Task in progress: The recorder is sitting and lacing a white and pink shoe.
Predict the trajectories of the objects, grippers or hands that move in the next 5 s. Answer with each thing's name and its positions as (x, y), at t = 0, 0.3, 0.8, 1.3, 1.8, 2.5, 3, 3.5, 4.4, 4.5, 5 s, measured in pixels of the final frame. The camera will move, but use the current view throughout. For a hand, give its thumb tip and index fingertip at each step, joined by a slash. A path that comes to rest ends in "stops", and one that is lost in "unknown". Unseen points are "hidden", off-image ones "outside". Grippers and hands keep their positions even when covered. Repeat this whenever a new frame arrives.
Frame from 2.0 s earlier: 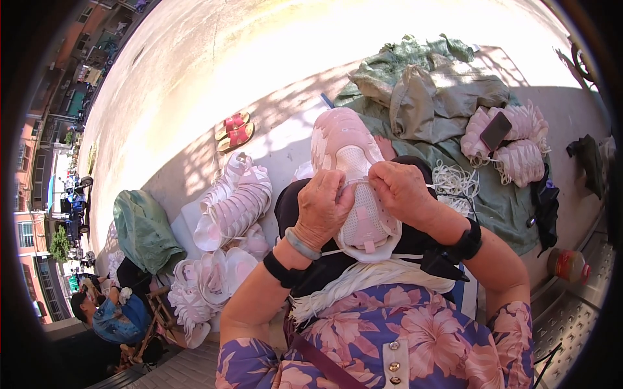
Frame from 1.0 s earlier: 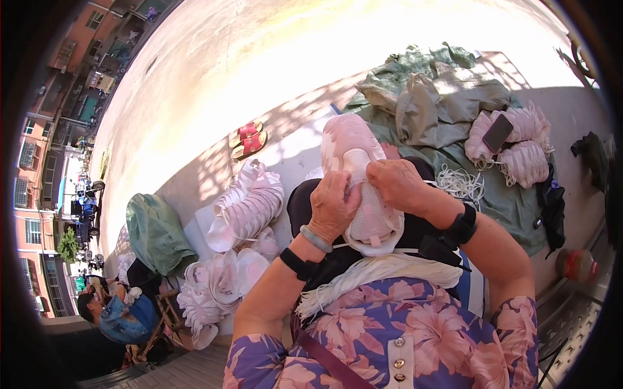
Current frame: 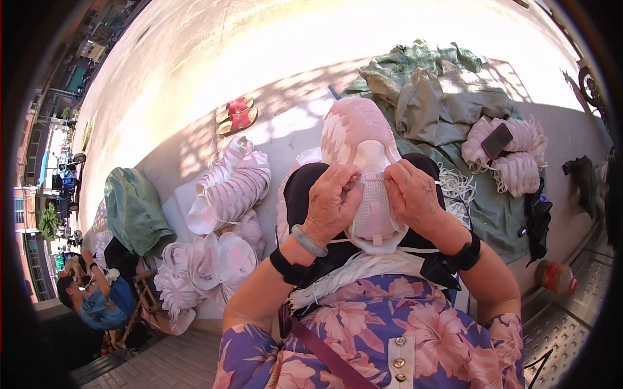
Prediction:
right hand: (388, 182)/(388, 178) (387, 181)/(389, 178) (382, 167)/(382, 168) (379, 164)/(379, 163) (381, 175)/(390, 178) (384, 176)/(390, 178) (375, 180)/(384, 181) (378, 183)/(385, 183) (382, 183)/(393, 181) (382, 183)/(393, 181) (375, 182)/(390, 182)

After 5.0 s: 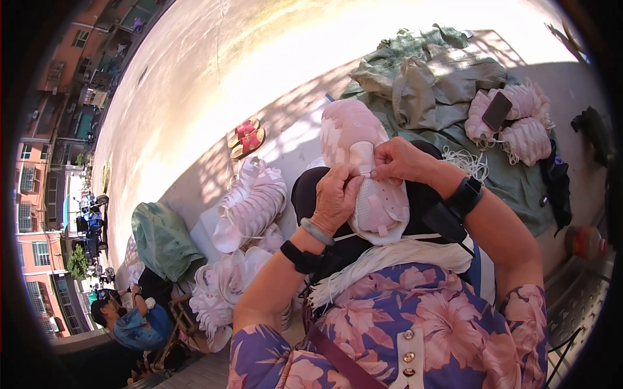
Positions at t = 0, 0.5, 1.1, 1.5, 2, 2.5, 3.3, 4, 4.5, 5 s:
white shoelace: (367, 174) (374, 173) (368, 175) (365, 176) (375, 172) (371, 163) (354, 180) (370, 158) (369, 170) (368, 174)
left hand: (361, 177)/(356, 174) (362, 171)/(355, 170) (340, 174)/(334, 176) (322, 182)/(318, 179) (349, 182)/(348, 175) (323, 175)/(323, 173) (122, 204)/(120, 205) unknown
right hand: (372, 176)/(387, 173) (384, 169)/(395, 171) (396, 180)/(396, 168) (398, 184)/(399, 166) (413, 175)/(406, 157) (443, 170)/(440, 162) (573, 121)/(573, 124) unknown

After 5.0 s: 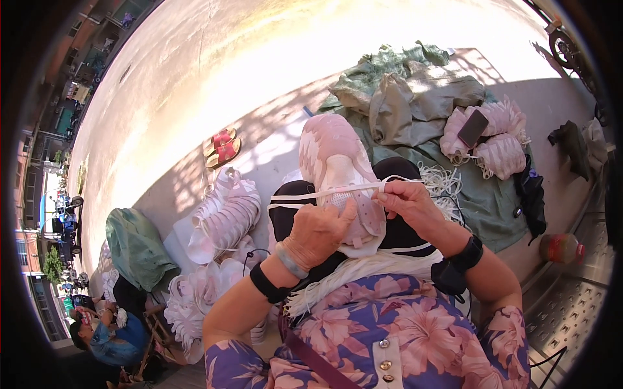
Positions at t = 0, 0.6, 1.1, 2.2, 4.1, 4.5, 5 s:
white shoelace: (345, 189) (345, 185) (341, 188) (337, 188) (333, 189) (320, 190) (324, 184)
left hand: (342, 216)/(351, 199) (346, 207)/(350, 188) (348, 207)/(352, 188) (305, 193)/(313, 186) (324, 213)/(331, 224) (311, 201)/(315, 209) (322, 188)/(324, 195)
right hand: (379, 196)/(377, 203) (365, 183)/(369, 183) (360, 186)/(362, 186) (355, 207)/(352, 199) (343, 226)/(342, 220) (331, 231)/(330, 201) (347, 216)/(343, 183)

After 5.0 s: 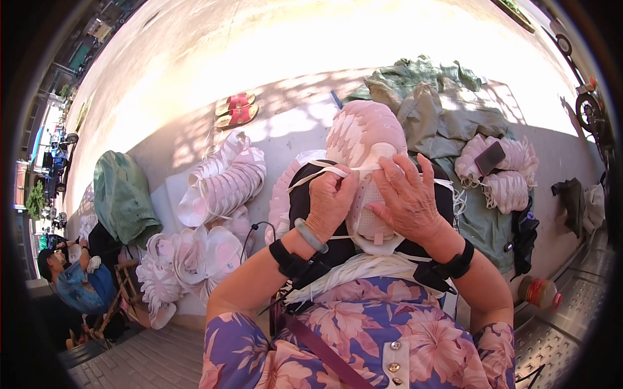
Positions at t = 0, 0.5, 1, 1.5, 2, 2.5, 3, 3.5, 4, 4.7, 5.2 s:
white shoelace: (356, 169) (361, 164) (370, 156) (370, 164) (357, 160) (356, 164) (359, 172) (362, 174) (369, 175) (367, 174) (366, 179)
left hand: (353, 173)/(353, 181) (363, 170)/(360, 171) (371, 171)/(360, 172) (366, 201)/(361, 161) (350, 194)/(347, 168) (347, 193)/(347, 175) (348, 187)/(358, 177) (351, 185)/(361, 183) (354, 187)/(358, 174) (342, 172)/(338, 171) (343, 167)/(343, 160)
right hand: (373, 208)/(380, 173) (377, 198)/(377, 169) (382, 186)/(380, 161) (376, 186)/(376, 161) (367, 183)/(363, 163) (362, 187)/(359, 166) (368, 179)/(362, 160) (372, 186)/(373, 182) (378, 199)/(383, 203) (468, 242)/(471, 247) (405, 221)/(408, 215)

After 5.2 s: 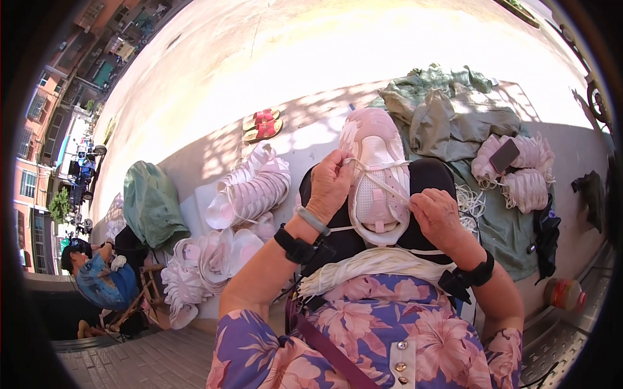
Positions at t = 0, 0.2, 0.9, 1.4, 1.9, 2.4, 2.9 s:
white shoelace: (375, 174) (374, 178) (382, 168) (391, 179) (396, 204) (399, 209) (404, 220)
left hand: (353, 165)/(354, 159) (356, 172)/(357, 161) (373, 173)/(358, 136) (384, 175)/(368, 135) (388, 175)/(378, 142) (386, 176)/(381, 176) (387, 174)/(380, 176)
right hand: (413, 211)/(416, 206) (431, 249)/(433, 245) (382, 198)/(392, 161) (398, 187)/(405, 169) (405, 185)/(406, 180) (403, 181)/(402, 179) (438, 257)/(440, 254)

